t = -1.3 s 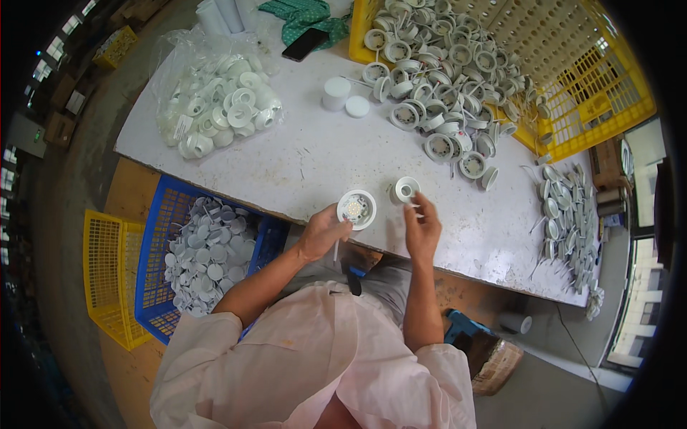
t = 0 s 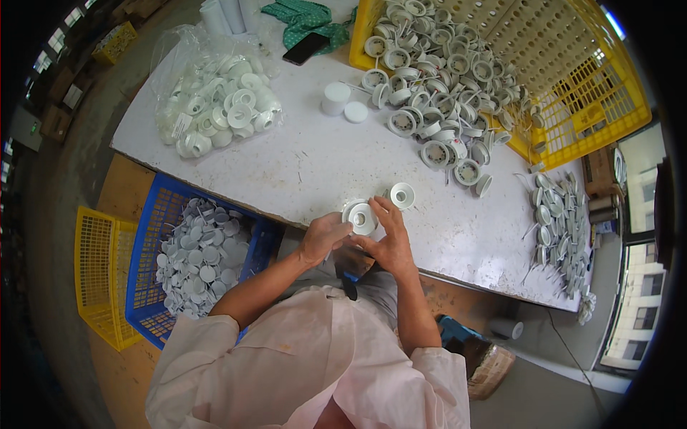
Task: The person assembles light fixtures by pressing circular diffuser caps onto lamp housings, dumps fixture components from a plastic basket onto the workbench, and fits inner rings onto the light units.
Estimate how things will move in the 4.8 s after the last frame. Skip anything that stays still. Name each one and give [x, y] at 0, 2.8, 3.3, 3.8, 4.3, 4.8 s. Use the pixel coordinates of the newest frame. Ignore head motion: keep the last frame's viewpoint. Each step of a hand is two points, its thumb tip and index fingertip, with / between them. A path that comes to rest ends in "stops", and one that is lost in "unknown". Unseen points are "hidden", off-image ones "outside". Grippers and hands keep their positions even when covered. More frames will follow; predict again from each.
white lamp housing with wire: [357, 218] [515, 275] [530, 264] [536, 259] stops
white inner reflector ring: [361, 218] [516, 275] [530, 264] [536, 259] stops
left hand: [348, 224]/[350, 228] [379, 245]/[382, 240] [373, 239]/[375, 238] [375, 242]/[377, 239] [374, 244]/[377, 241] [373, 249]/[377, 247]
right hand: [356, 240]/[373, 202] [503, 271]/[518, 271] [521, 264]/[533, 267] [527, 259]/[543, 264] [524, 207]/[533, 208] [528, 162]/[536, 168]

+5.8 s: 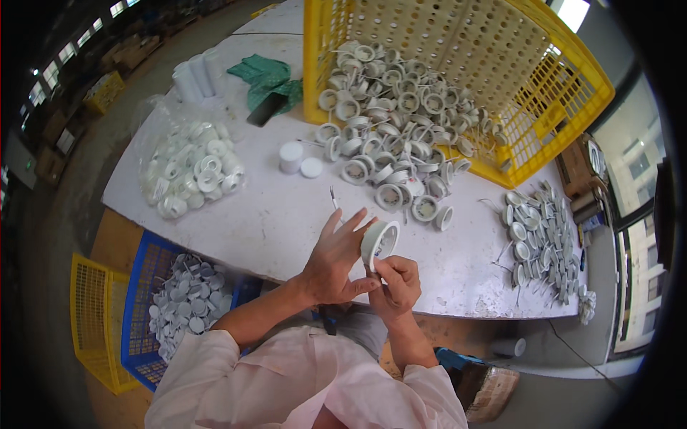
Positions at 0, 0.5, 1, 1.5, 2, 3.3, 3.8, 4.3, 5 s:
white lamp housing with wire: [380, 242] [311, 253] [308, 267] [304, 262] [306, 261] [313, 273] [316, 276] [321, 273] [410, 275]
white inner reflector ring: [355, 243] [355, 243] [355, 243] [360, 241] [361, 238] [316, 273] [318, 276] [322, 273] [410, 275]
left hand: [380, 282]/[374, 232] [314, 281]/[322, 260] [306, 284]/[309, 267] [305, 279]/[310, 265] [306, 277]/[312, 269] [306, 281]/[308, 278] [309, 282]/[316, 279] [315, 286]/[319, 278] [359, 292]/[361, 285]
right hand: [373, 268]/[376, 258] [342, 267]/[348, 246] [318, 264]/[321, 255] [356, 253]/[371, 229] [360, 248]/[373, 230] [323, 270]/[324, 261] [326, 273]/[328, 265] [324, 288]/[333, 254] [398, 287]/[417, 265]

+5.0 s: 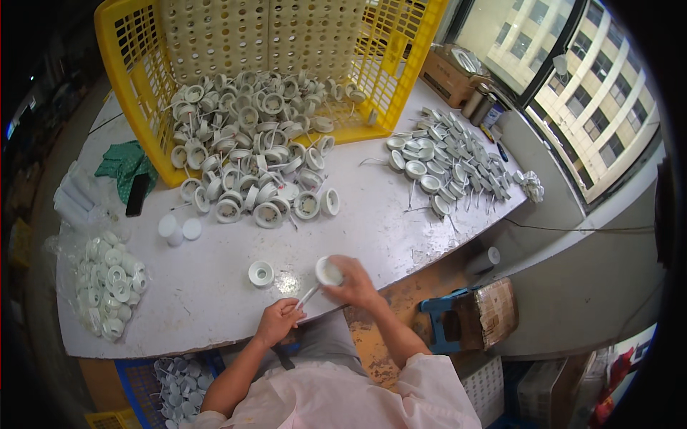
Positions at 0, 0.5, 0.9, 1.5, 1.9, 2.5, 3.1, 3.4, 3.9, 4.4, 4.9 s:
white lamp housing with wire: [330, 271] [422, 193] stops
white lamp housing with wire: [372, 118] [372, 118] [372, 118] [372, 118] [372, 118] [378, 119] [364, 127] [314, 254] [263, 320] [256, 330] [250, 326]
white inner reflector ring: [330, 271] [422, 193] stops
left hand: [297, 311]/[297, 304] [292, 311]/[294, 304] [292, 311]/[294, 304] [296, 311]/[300, 305] [302, 325]/[304, 314] [308, 347]/[307, 334] [307, 325]/[306, 312] [316, 305]/[289, 269] [279, 331]/[267, 310] [265, 338]/[267, 326] [261, 335]/[261, 322]
right hand: [327, 287]/[332, 259] [415, 203]/[425, 188] [419, 201]/[428, 188] [402, 185]/[414, 175] [371, 143]/[382, 138] [374, 126]/[383, 127] [375, 140]/[369, 140] [331, 260]/[324, 254] [285, 317]/[274, 312] [279, 282]/[278, 259] [273, 277]/[271, 255]

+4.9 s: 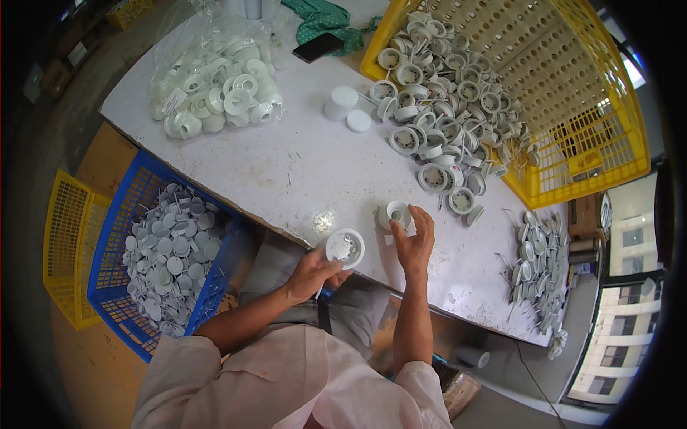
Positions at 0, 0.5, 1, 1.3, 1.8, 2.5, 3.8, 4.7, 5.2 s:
white lamp housing with wire: [345, 248] [347, 244] [338, 250] [338, 252] [342, 253] [342, 253] [385, 270] [524, 203] [523, 201]
white inner reflector ring: [397, 214] [389, 234] [381, 250] [379, 254] [350, 252] [343, 253] [392, 271] [527, 202] [526, 200]
left hand: [339, 262]/[345, 250] [343, 255]/[348, 242] [343, 254]/[345, 243] [343, 256]/[343, 244] [326, 244]/[339, 247] [332, 257]/[338, 249] [372, 279]/[378, 266] [363, 280]/[372, 270] [364, 282]/[374, 270]
right hand: [393, 226]/[412, 208] [383, 249]/[397, 229] [377, 265]/[393, 244] [374, 269]/[390, 247] [345, 267]/[362, 239] [353, 252]/[357, 239] [374, 286]/[392, 253] [516, 205]/[527, 201] [515, 201]/[525, 199]

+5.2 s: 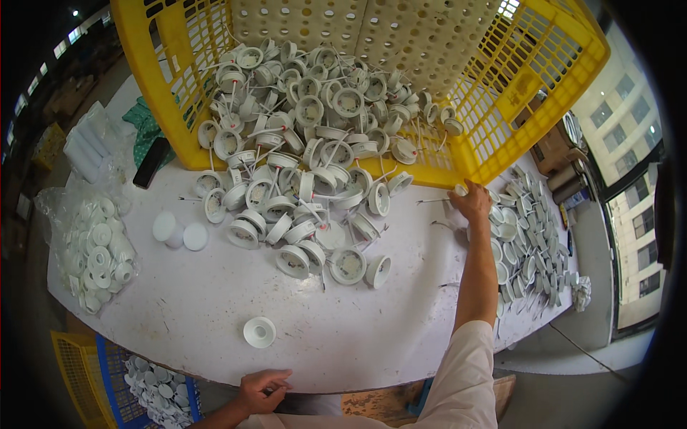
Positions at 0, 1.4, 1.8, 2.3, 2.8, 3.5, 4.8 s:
white lamp housing with wire: [399, 182] [337, 369] [288, 379] [254, 358] [249, 360] [252, 364] [271, 374]
white inner reflector ring: [460, 190] [461, 204] stops
white inner reflector ring: [259, 332] [259, 332] [259, 332] [259, 332] [263, 329] [240, 378] [265, 381]
left hand: [283, 388]/[287, 374] [317, 418]/[304, 375] [280, 410]/[275, 391] [250, 378]/[256, 366] [244, 376]/[251, 360] [249, 379]/[254, 362] [273, 378]/[278, 368]
right hand: [450, 195]/[463, 183] [330, 374]/[322, 359] [282, 384]/[282, 372] [277, 337]/[282, 307] [279, 332]/[282, 307] [259, 387]/[249, 356] [277, 391]/[264, 369]

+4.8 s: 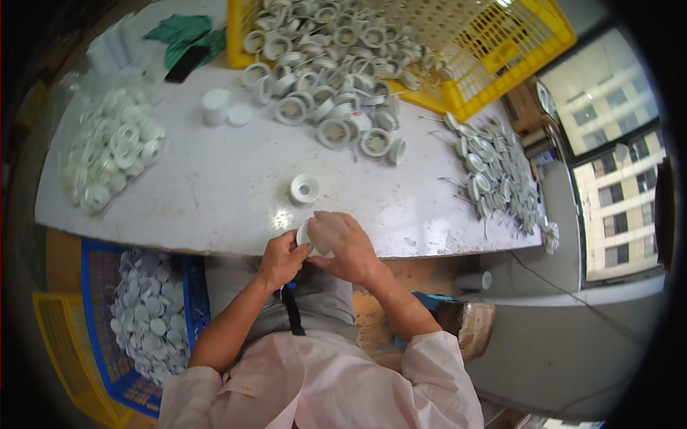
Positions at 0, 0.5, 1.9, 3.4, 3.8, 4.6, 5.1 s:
white lamp housing with wire: [313, 236] [436, 181] [461, 166] stops
white lamp housing with wire: [397, 151] [397, 151] [403, 151] [314, 249] [307, 247] [269, 230] [264, 230]
white inner reflector ring: [313, 236] [438, 179] [465, 163] hidden hidden hidden hidden
left hand: [311, 246]/[313, 240] [342, 242]/[342, 230] [339, 247]/[343, 233] [307, 255]/[313, 241] [321, 269]/[310, 242] [278, 246]/[281, 231] [271, 242]/[273, 226]
right hand: [317, 259]/[313, 223] [427, 190]/[441, 169] [391, 168]/[407, 140] [323, 238]/[321, 224] [317, 236]/[316, 225] [308, 213]/[306, 199] [306, 203]/[318, 168]

